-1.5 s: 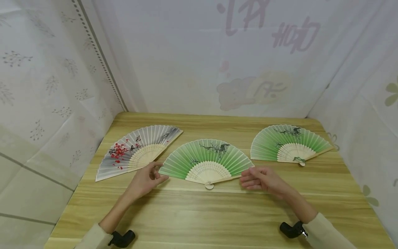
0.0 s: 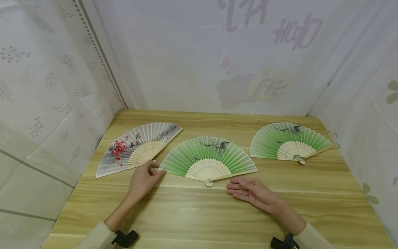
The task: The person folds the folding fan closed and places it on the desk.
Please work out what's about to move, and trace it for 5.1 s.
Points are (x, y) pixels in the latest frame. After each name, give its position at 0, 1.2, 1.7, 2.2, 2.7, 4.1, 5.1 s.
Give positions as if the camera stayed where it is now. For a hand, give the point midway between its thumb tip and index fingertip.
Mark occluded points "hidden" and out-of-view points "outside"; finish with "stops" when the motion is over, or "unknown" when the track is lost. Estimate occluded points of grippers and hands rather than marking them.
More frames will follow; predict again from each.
green folding fan: (208, 158) (209, 159) (210, 157) (216, 148) (219, 139) (218, 128) (217, 124)
left hand: (156, 170) (156, 171) (156, 173) (160, 164) (163, 156) (164, 140) (165, 130)
right hand: (230, 182) (222, 179) (222, 175) (229, 168) (233, 159) (232, 147) (230, 142)

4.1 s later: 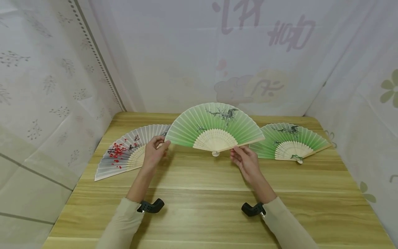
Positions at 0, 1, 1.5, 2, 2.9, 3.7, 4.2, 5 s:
left hand: (162, 141) (164, 132) (166, 128) (168, 126) (168, 126) (169, 124) (170, 124) (172, 122)

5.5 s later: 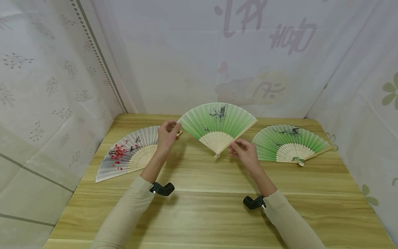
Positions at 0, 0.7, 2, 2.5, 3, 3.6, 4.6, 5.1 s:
left hand: (174, 123) (177, 122) (180, 121) (183, 120) (185, 119) (189, 118) (195, 118) (198, 117)
right hand: (226, 144) (225, 144) (222, 144) (221, 144) (219, 144) (218, 146) (215, 146) (213, 146)

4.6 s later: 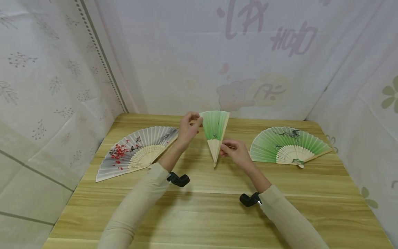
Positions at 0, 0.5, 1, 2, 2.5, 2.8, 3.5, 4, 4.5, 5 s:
left hand: (196, 118) (199, 118) (196, 118) (197, 120) (199, 120) (199, 120) (200, 121) (204, 125) (207, 128) (208, 130)

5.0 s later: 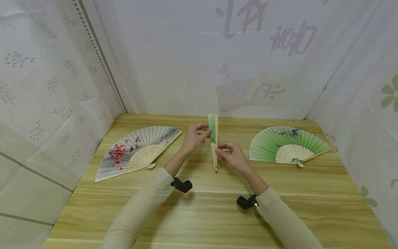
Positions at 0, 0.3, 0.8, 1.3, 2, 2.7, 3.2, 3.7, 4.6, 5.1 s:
green folding fan: (214, 140) (213, 141) (215, 141) (218, 146) (219, 149) (219, 153) stops
left hand: (207, 129) (207, 130) (208, 138) (211, 150) (212, 152) (212, 156) (211, 157) (212, 157) (203, 155) (187, 154)
right hand: (211, 149) (209, 150) (211, 149) (216, 150) (218, 152) (217, 156) (217, 155) (217, 157) (220, 156) (219, 149)

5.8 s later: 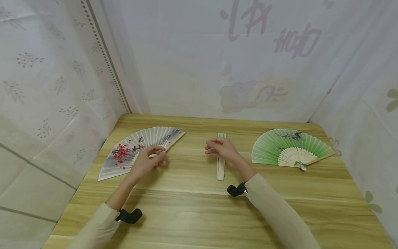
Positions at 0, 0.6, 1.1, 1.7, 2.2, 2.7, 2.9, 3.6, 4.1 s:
left hand: (159, 153) (126, 155) (101, 165) (89, 178) (92, 179) stops
right hand: (202, 143) (185, 144) (176, 146) (165, 149) (160, 149) (159, 149) (159, 150) (159, 150) (161, 148)

